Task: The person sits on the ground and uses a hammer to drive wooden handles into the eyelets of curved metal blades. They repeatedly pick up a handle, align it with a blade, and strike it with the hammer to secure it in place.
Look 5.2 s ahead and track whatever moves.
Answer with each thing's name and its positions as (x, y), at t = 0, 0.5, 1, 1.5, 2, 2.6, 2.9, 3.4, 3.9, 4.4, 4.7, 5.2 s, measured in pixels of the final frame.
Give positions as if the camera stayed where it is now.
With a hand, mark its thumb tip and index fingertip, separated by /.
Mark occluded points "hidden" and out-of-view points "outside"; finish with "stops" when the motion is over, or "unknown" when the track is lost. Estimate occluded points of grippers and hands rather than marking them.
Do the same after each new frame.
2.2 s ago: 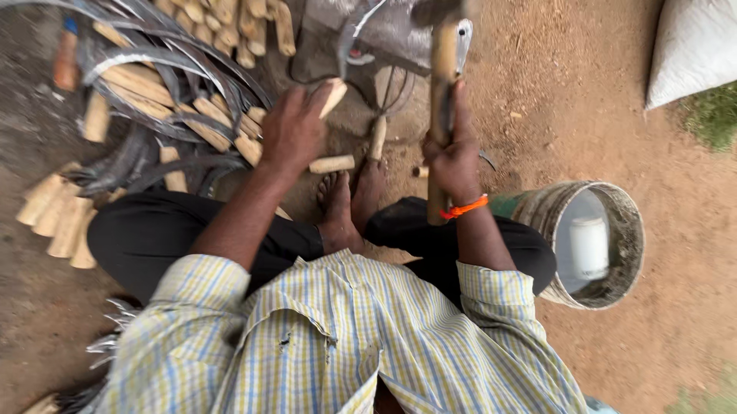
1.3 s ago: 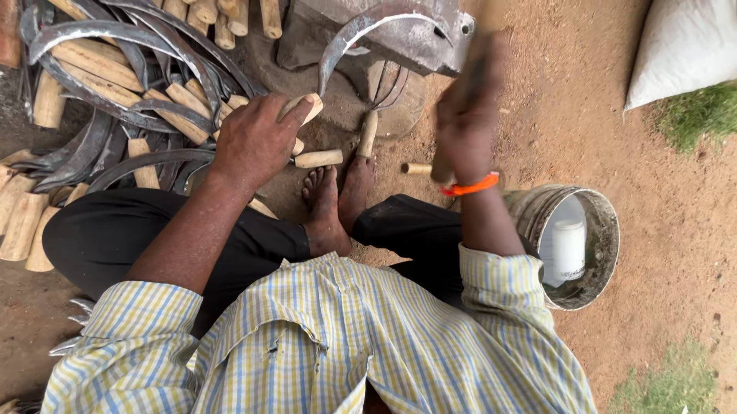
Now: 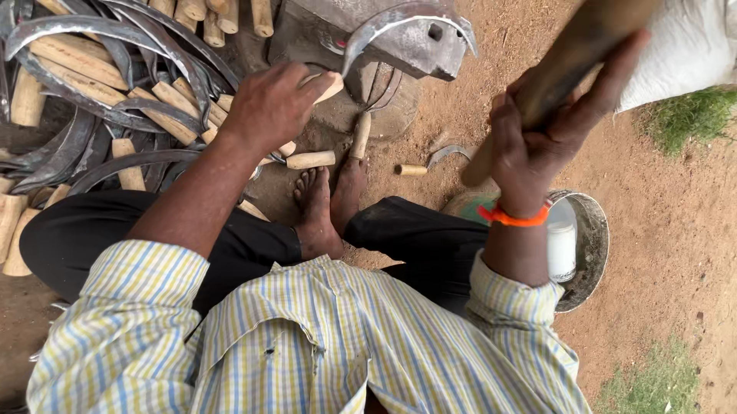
wooden-handled hammer: (570, 60) (587, 57) (549, 57) (504, 78) (435, 94) (458, 73) (429, 79) (437, 82) (446, 80) (472, 78) (515, 71) (463, 71)
curved sickle with wooden handle: (365, 32) (372, 30) (376, 26) (378, 24) (378, 22) (368, 28) (367, 32) (364, 36) (354, 45) (347, 48) (340, 52) (321, 52)
left hand: (305, 103)/(328, 80) (315, 90)/(338, 68) (315, 83)/(343, 60) (319, 80)/(343, 57) (317, 68)/(343, 54) (304, 82)/(336, 61) (302, 84)/(333, 65) (300, 97)/(328, 75) (294, 107)/(321, 87) (287, 123)/(307, 98) (285, 133)/(303, 103) (275, 141)/(286, 111)
right hand: (504, 114)/(593, 79) (512, 123)/(610, 92) (476, 113)/(558, 83) (447, 117)/(489, 89) (427, 139)/(444, 88) (441, 127)/(480, 59) (432, 123)/(445, 50) (458, 107)/(502, 50) (446, 127)/(468, 51) (469, 120)/(502, 51) (480, 105)/(540, 63) (453, 113)/(495, 29)

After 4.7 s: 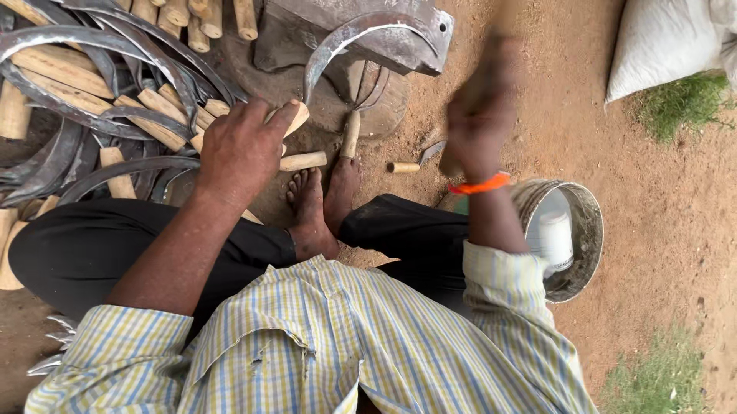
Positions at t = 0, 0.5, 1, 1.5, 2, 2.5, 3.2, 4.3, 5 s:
wooden-handled hammer: (497, 63) (447, 65) (441, 77) (450, 86) (423, 96) (403, 82) (520, 57) (510, 80) (483, 84)
curved sickle with wooden handle: (324, 52) (304, 53) (284, 51) (270, 53) (330, 35) (350, 14) (350, 41) (365, 55) (361, 72)
left hand: (273, 135)/(289, 104) (262, 144)/(272, 112) (246, 147)/(258, 113) (237, 146)/(244, 114) (292, 92)/(295, 74) (324, 65)/(325, 57) (312, 98)/(313, 87) (312, 111)/(317, 105) (302, 125)/(308, 113)
right hand: (466, 99)/(521, 53) (439, 108)/(476, 22) (456, 104)/(491, 37) (431, 126)/(460, 58) (427, 141)/(454, 72) (416, 124)/(431, 48) (478, 113)/(544, 58) (483, 105)/(550, 65) (467, 128)/(507, 57)

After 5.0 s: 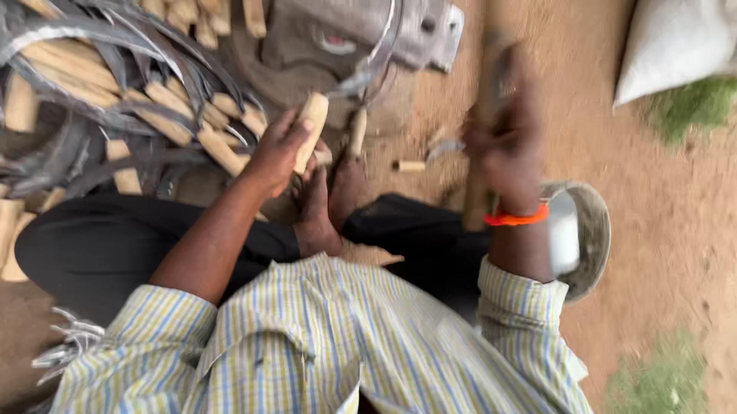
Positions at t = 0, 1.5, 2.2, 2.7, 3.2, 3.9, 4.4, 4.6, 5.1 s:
wooden-handled hammer: (493, 83) (482, 57) (483, 56) (448, 94) (427, 96) (463, 61) (424, 61) (417, 90) (409, 88)
curved sickle with wooden handle: (368, 69) (382, 102) (380, 108) (350, 27) (343, 33) (287, 41) (313, 25) (330, 16) (329, 24)
left hand: (308, 121)/(314, 109) (287, 157)/(302, 156) (283, 159)/(298, 153) (322, 127)/(309, 84) (314, 124)/(304, 79) (256, 140)/(271, 107) (280, 125)/(286, 81) (320, 124)/(300, 76) (326, 128)/(303, 88)
right hand: (475, 127)/(518, 55) (466, 103)/(506, 29) (461, 103)/(496, 25) (441, 144)/(463, 82) (419, 148)/(442, 88) (447, 98)/(487, 30) (422, 112)/(435, 42) (418, 140)/(433, 77) (407, 139)/(424, 80)

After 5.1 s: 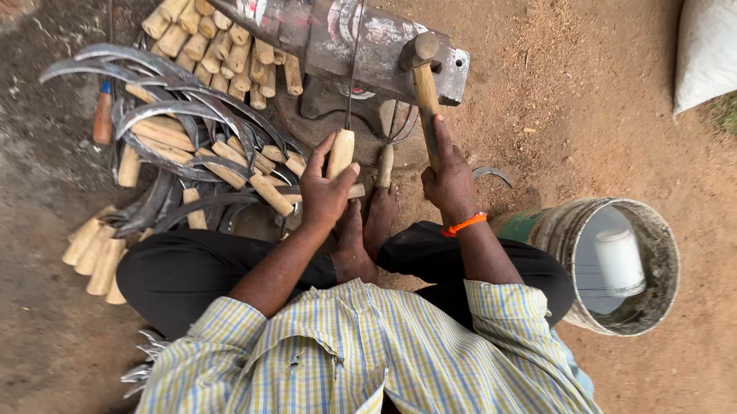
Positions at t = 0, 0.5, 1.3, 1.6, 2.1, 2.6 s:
wooden-handled hammer: (430, 124) (459, 91) (437, 76) (456, 92) (434, 126) (494, 111)
curved sickle with wooden handle: (352, 80) (384, 144) (384, 142) (349, 126) (350, 76) (318, 117)
left hand: (355, 166)/(334, 135) (332, 214)/(344, 201) (321, 212)/(333, 206) (331, 210)/(315, 180) (338, 168)/(319, 131) (305, 206)/(311, 180)
right hand: (433, 170)/(442, 115) (445, 135)/(459, 77) (436, 122)/(440, 53) (452, 140)/(468, 72) (434, 175)/(445, 121) (467, 152)/(505, 96)

